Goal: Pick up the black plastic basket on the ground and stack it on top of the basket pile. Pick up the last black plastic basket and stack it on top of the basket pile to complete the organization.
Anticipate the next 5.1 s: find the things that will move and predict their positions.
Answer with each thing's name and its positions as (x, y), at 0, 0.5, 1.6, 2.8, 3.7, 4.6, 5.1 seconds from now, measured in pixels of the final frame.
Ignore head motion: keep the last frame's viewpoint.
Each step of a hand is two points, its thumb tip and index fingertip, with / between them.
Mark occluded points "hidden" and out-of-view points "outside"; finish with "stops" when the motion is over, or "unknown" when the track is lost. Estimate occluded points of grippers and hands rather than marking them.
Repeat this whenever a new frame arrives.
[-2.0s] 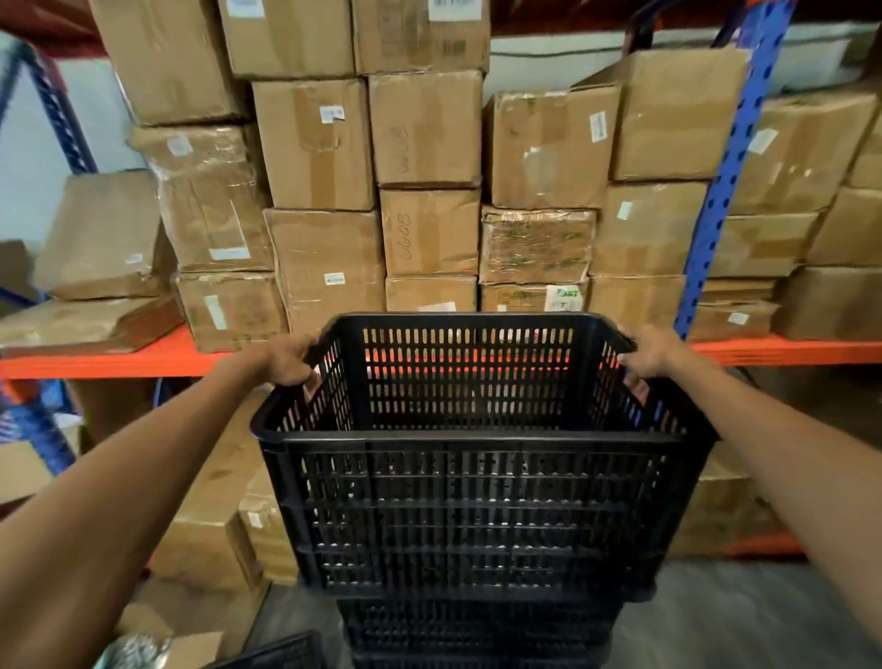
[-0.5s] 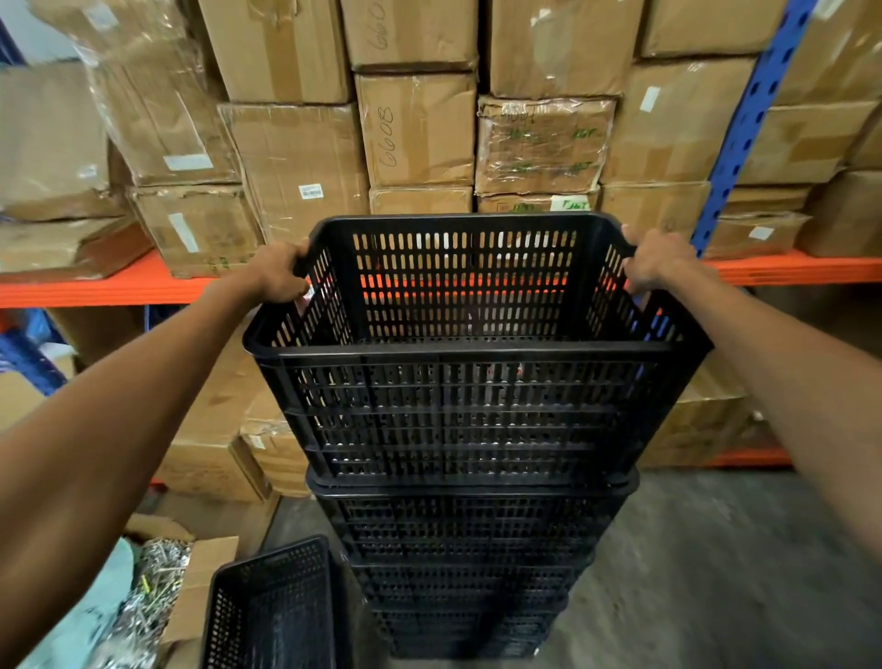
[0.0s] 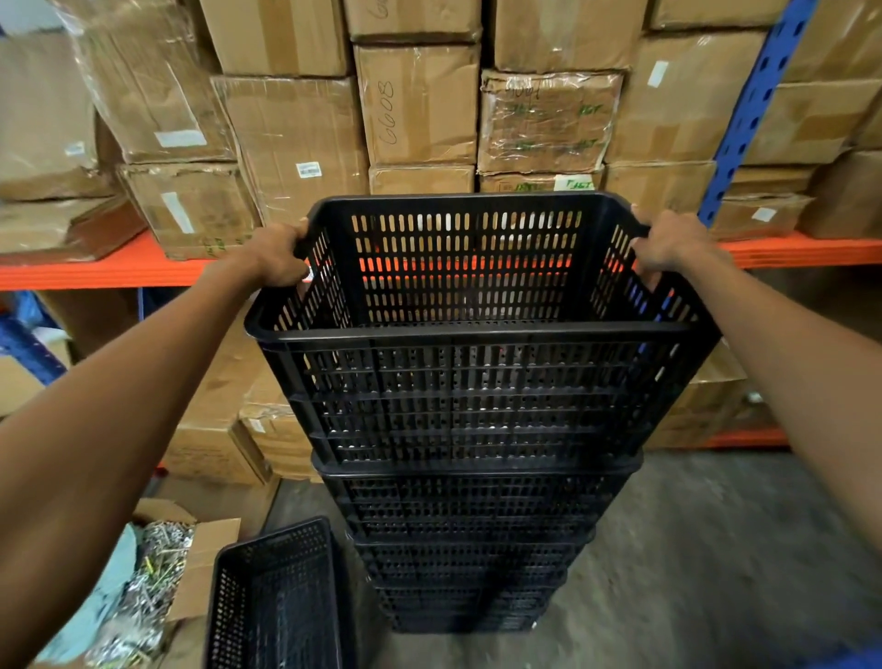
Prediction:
black plastic basket: (475, 334) (473, 340) (481, 340) (475, 390) stops
black plastic basket: (278, 604) (278, 604) (278, 604) (278, 604) (279, 627) (123, 653) outside
left hand: (304, 267)/(308, 244) (307, 268)/(311, 244) (321, 283)/(306, 222) (39, 613)/(42, 614) outside outside outside
right hand: (636, 245)/(635, 205) (632, 267)/(642, 209) (600, 291)/(635, 214) (96, 494)/(109, 490) (275, 544)/(282, 533) (207, 536)/(201, 504) (11, 355)/outside

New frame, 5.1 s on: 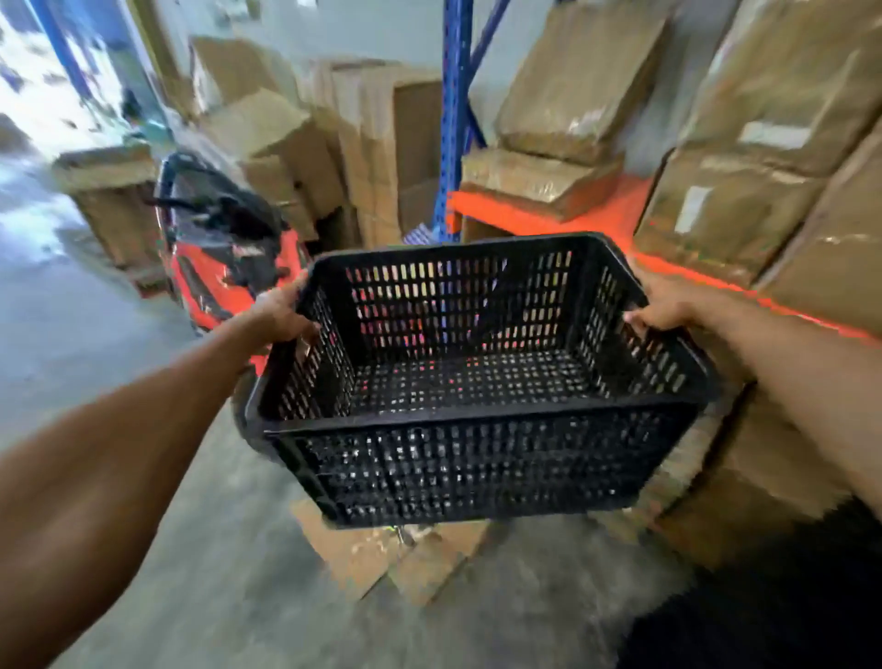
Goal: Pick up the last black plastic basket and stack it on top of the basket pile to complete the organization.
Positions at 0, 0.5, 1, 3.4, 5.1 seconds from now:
black plastic basket: (475, 386) (832, 110) outside hidden hidden
left hand: (316, 336)/(312, 284) outside outside outside outside
right hand: (624, 322)/(632, 258) outside unknown

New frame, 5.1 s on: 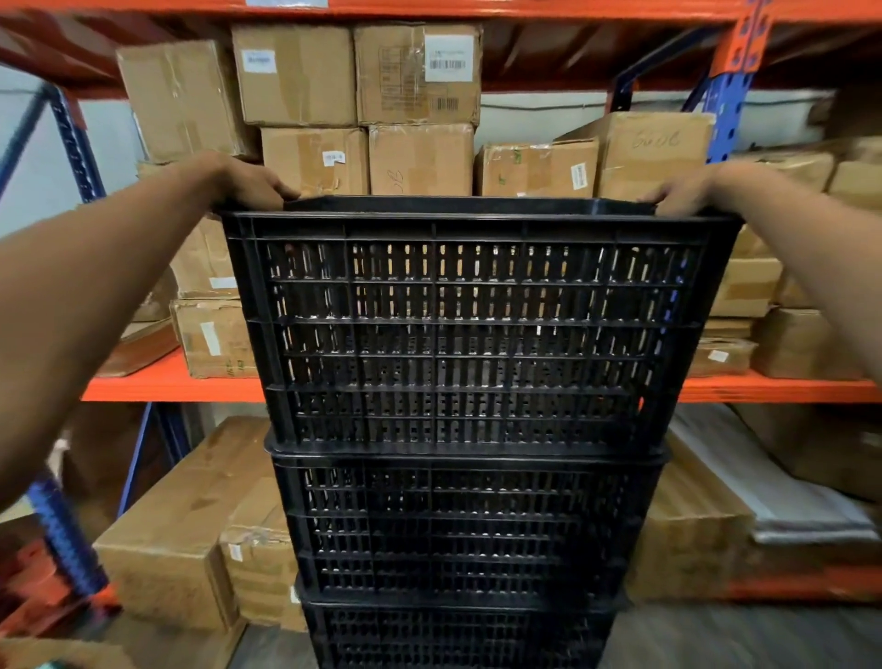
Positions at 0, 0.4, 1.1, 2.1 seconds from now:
left hand: (293, 224)/(309, 198) (294, 221)/(309, 201) (309, 227)/(317, 204) (302, 147)/(316, 129)
right hand: (643, 238)/(636, 218) (644, 236)/(650, 223) (643, 232)/(635, 228) (577, 138)/(584, 103)

